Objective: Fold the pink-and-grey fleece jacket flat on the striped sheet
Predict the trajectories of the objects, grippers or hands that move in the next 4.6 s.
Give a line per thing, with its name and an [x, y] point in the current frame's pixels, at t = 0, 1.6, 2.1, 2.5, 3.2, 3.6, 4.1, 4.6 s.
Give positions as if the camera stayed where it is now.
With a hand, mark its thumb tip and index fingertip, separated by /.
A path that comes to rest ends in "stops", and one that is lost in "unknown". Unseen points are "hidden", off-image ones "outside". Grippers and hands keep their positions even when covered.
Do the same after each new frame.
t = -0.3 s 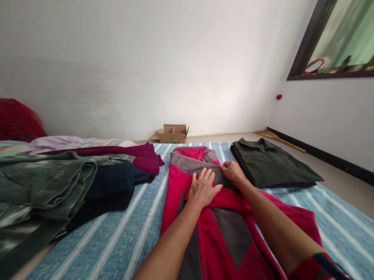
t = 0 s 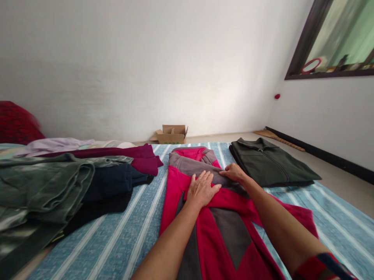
pink-and-grey fleece jacket: [208, 212] [212, 207] [214, 205] [217, 204] [217, 207] [213, 208] [213, 208] [213, 213]
right hand: [218, 172]/[224, 177] [297, 203]/[300, 211] [304, 206]/[299, 202] [332, 202]/[302, 197] [312, 219]/[301, 212] [310, 233]/[307, 227] [310, 235]/[318, 237] [311, 222]/[320, 230]

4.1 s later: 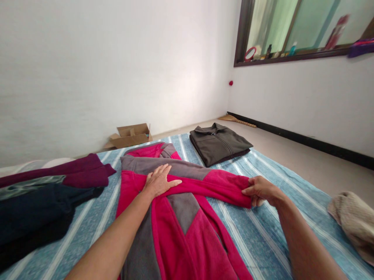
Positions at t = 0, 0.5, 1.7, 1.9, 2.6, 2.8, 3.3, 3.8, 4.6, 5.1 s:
right hand: [243, 193]/[247, 192] [242, 183]/[247, 187] [218, 198]/[209, 197] [217, 198]/[210, 197] [247, 186]/[243, 181] [242, 184]/[240, 185] [246, 179]/[243, 176] [248, 184]/[241, 180] [249, 183]/[241, 178] [249, 178]/[249, 182]

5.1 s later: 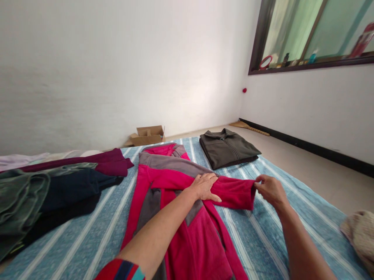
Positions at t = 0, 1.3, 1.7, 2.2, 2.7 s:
right hand: [254, 183]/[254, 187] [251, 186]/[249, 184] [253, 185]/[258, 194] [242, 182]/[238, 188] [237, 193]/[235, 188]

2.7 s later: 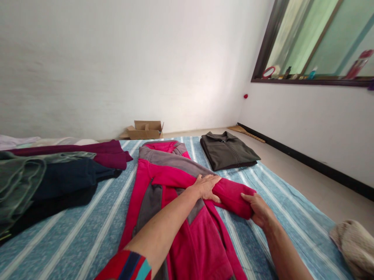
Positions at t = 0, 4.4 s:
pink-and-grey fleece jacket: [178, 195] [181, 213]
left hand: [222, 203]/[224, 178] [169, 157]/[172, 156]

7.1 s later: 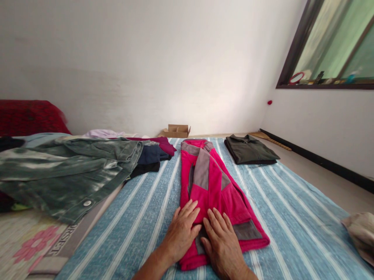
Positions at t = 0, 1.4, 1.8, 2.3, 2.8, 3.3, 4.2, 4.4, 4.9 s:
left hand: [195, 226]/[202, 210] [193, 227]/[201, 211] [193, 229]/[201, 212] [194, 227]/[201, 211] [194, 225]/[202, 210] [195, 226]/[202, 211] [210, 253]/[213, 223] [204, 254]/[213, 222] [207, 250]/[214, 221]
right hand: [204, 237]/[203, 220] [217, 236]/[205, 231] [214, 237]/[204, 234] [216, 240]/[205, 235] [219, 244]/[208, 231] [223, 241]/[209, 230] [224, 240]/[211, 224] [231, 241]/[219, 226] [237, 254]/[227, 241]

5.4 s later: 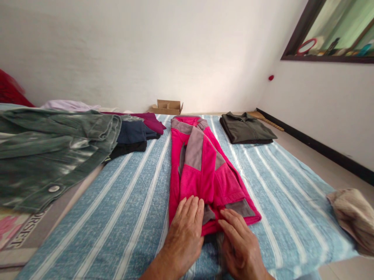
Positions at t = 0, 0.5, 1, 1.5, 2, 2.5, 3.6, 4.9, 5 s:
left hand: [193, 234]/[204, 202] [194, 229]/[205, 201] [195, 228]/[206, 200] [196, 226]/[207, 199] [195, 227]/[206, 200] [195, 228]/[205, 202] [188, 212]/[195, 202] [177, 208]/[190, 204] [178, 210]/[190, 205]
right hand: [229, 235]/[217, 222] [224, 211]/[221, 199] [230, 211]/[224, 200] [232, 214]/[225, 203] [232, 215]/[225, 204] [229, 214]/[221, 205] [212, 202]/[205, 197] [213, 202]/[204, 200] [214, 202]/[204, 201]

